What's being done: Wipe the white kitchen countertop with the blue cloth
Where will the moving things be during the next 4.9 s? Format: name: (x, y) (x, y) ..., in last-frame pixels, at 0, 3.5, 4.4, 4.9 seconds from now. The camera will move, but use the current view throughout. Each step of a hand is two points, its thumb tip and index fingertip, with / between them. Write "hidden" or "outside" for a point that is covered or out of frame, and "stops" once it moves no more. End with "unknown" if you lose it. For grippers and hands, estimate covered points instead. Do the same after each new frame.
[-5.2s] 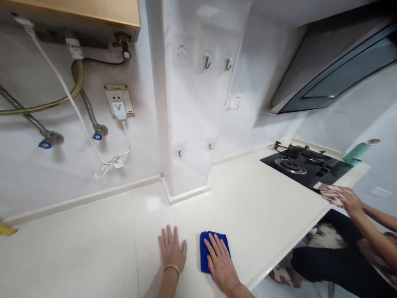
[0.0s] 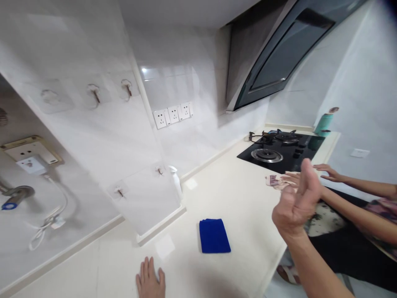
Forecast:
blue cloth: (214, 236) (204, 226) (266, 231) (248, 224)
right hand: (277, 188)/(295, 168) (200, 232)/(195, 219) (269, 238)/(259, 222) (246, 231)/(245, 217)

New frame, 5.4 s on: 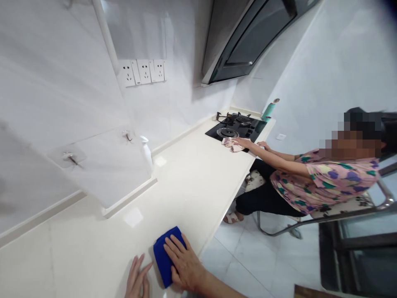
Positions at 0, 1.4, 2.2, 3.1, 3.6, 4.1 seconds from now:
blue cloth: (170, 256) (150, 255) (142, 258) (73, 255) (84, 213) (85, 233)
right hand: (173, 271)/(162, 245) (151, 276)/(144, 249) (207, 221)/(203, 210) (204, 224)/(205, 211) unknown

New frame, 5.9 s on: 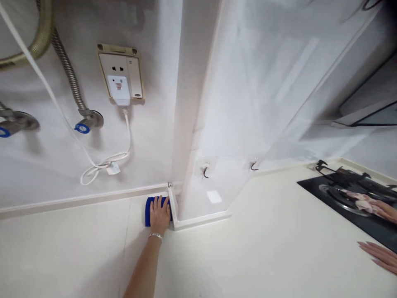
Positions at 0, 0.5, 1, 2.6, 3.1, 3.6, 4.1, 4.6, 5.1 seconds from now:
blue cloth: (158, 211) (157, 205) (165, 261) outside (147, 238) (158, 201) (159, 228) (182, 272) (232, 249)
left hand: (167, 206)/(168, 198) (167, 202)/(164, 193) (179, 261)/(176, 241) outside (159, 237)/(158, 221) (168, 200)/(166, 192) (170, 226)/(167, 213) (197, 279)/(197, 256) (248, 270)/(251, 249)

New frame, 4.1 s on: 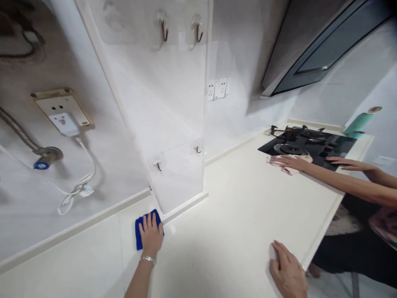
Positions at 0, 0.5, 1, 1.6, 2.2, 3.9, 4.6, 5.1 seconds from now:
blue cloth: (149, 228) (175, 254) (211, 220) (212, 205) (169, 235) (145, 221) (203, 266) (245, 278)
left hand: (158, 223)/(153, 213) (189, 255)/(185, 237) (224, 231)/(224, 214) (223, 216)/(225, 201) (176, 244)/(182, 228) (153, 216)/(150, 207) (215, 268)/(208, 247) (267, 295)/(254, 261)

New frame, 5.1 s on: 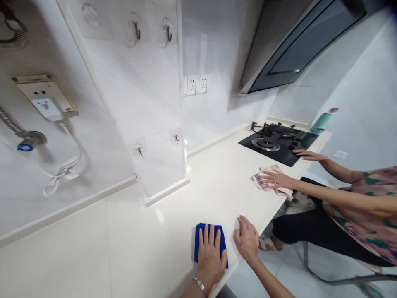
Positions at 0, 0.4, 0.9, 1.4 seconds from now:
blue cloth: (211, 245) (207, 252) outside outside
left hand: (226, 256)/(219, 231) (223, 271)/(215, 240) outside outside
right hand: (239, 231)/(237, 219) (238, 233)/(237, 221) (238, 241)/(235, 223) (237, 243)/(233, 224)

